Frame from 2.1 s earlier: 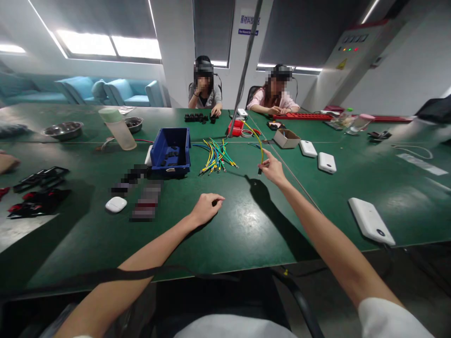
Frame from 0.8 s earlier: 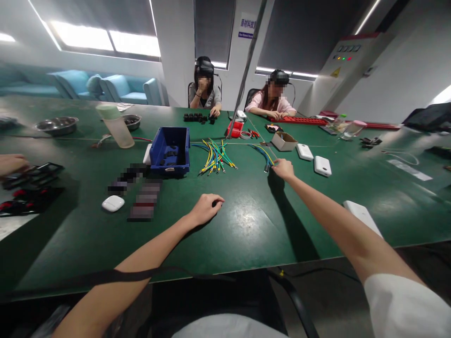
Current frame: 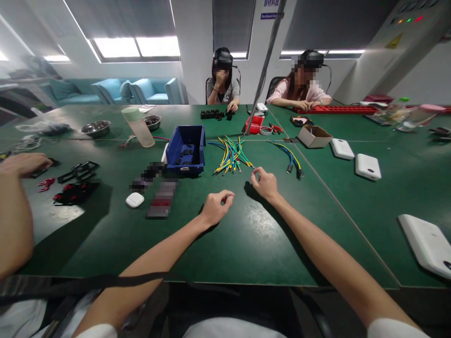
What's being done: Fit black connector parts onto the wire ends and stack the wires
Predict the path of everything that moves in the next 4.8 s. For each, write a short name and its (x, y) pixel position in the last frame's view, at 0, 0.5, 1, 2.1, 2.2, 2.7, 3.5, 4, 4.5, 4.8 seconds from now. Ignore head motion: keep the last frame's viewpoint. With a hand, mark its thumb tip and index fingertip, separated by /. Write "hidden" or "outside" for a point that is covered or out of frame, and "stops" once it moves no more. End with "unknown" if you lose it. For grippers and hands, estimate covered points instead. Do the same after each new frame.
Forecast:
black connector part: hidden hidden hidden hidden hidden (196, 161) (208, 182) (213, 184) stops
left hand: (232, 198)/(235, 198) (193, 165)/(196, 162) (192, 163)/(194, 163) (195, 159)/(194, 158) (195, 159)/(193, 158) (197, 159)/(192, 159) (216, 183)/(213, 184) (218, 186)/(216, 187) (219, 189)/(217, 190) (219, 189)/(217, 191)
right hand: (253, 176)/(254, 174) (252, 178)/(251, 177) (254, 177)/(251, 177) (257, 173)/(255, 174) (257, 172)/(255, 173) (260, 170)/(257, 173) (253, 167)/(252, 169) (232, 156)/(237, 161) (230, 161)/(235, 165) (230, 160)/(233, 164)

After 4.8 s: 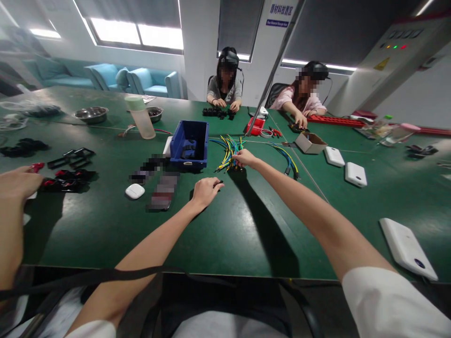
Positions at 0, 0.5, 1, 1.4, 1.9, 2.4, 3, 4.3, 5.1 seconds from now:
blue wire with red tip: hidden (243, 155) (247, 168) (259, 170) (256, 176) (254, 177) (251, 177) (246, 180) (245, 180)
right hand: (233, 158)/(236, 162) (238, 163)/(241, 164) (240, 173)/(244, 175) (247, 171)/(251, 173) (249, 173)/(249, 176) (247, 175)/(249, 176) (245, 176)/(249, 177) (241, 178)/(245, 180) (241, 179)/(245, 180)

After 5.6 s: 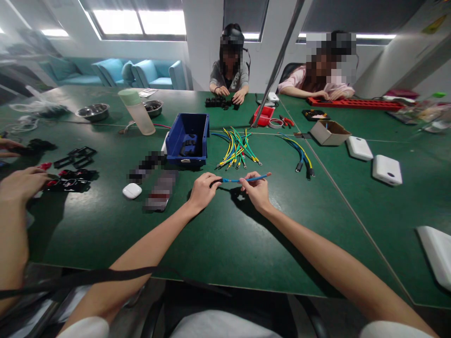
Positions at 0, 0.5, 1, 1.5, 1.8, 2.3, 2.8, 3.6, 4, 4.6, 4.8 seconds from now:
left hand: (220, 182)/(223, 180) (221, 184)/(224, 180) (221, 184)/(224, 181) (222, 184)/(225, 180) (223, 185)/(225, 181) (224, 187)/(227, 183) (225, 188)/(227, 184) (228, 187)/(228, 183) stops

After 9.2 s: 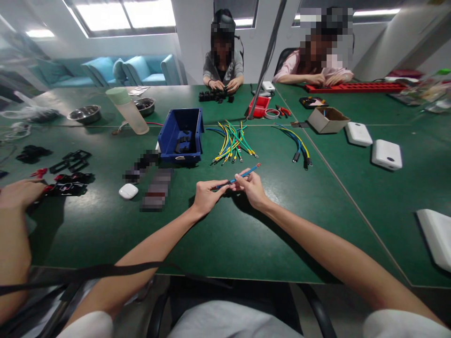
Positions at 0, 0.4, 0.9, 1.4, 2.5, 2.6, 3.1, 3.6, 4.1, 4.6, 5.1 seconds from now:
blue wire with red tip: (244, 174) (245, 174) (245, 174) (247, 170) (244, 171) (243, 171) (240, 174) (246, 176) (253, 179) (265, 162) (325, 96)
black connector part: (224, 184) (224, 183) (222, 184) (227, 183) (228, 185) (229, 185) (229, 187) (231, 191) (240, 195) (252, 186) (295, 130)
left hand: (228, 187)/(228, 181) (229, 186)/(229, 180) (227, 187)/(228, 180) (228, 186)/(230, 182) (226, 192)/(230, 183) (226, 192)/(230, 184) (225, 194)/(228, 197) (226, 197)/(239, 189) (233, 204)/(245, 193) (232, 200)/(240, 196) (229, 193)/(231, 200)
right hand: (236, 175)/(240, 176) (236, 175)/(241, 174) (237, 174)/(242, 173) (239, 173)/(244, 170) (237, 174)/(242, 169) (237, 174)/(242, 169) (234, 180)/(234, 172) (241, 179)/(242, 170) (247, 183)/(250, 175) (259, 170)/(262, 159) (309, 110)/(316, 99)

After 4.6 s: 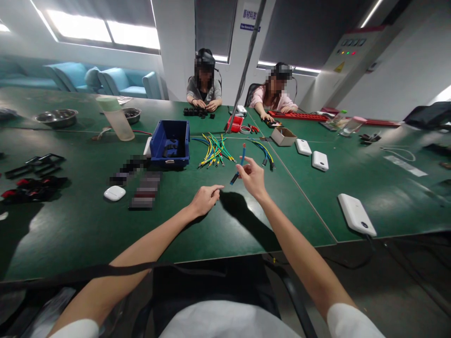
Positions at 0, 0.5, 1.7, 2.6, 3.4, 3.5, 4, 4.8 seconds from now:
blue wire with red tip: (242, 161) (275, 119) (272, 145) (267, 147) (266, 148) (266, 149) (264, 149) (268, 152)
black connector part: (234, 179) (261, 139) (273, 161) hidden hidden hidden hidden (274, 165)
left hand: (219, 192)/(224, 190) (216, 187)/(218, 193) (219, 188)/(211, 199) (220, 189)/(210, 200) (220, 190)/(209, 200) (219, 190)/(210, 200) (217, 195)/(218, 196) (219, 195)/(213, 202)
right hand: (238, 166)/(240, 159) (267, 126)/(271, 120) (273, 151)/(275, 149) (270, 155)/(272, 155) (267, 156)/(269, 156) (267, 156)/(269, 156) (266, 155)/(268, 155) (234, 160)/(238, 156)

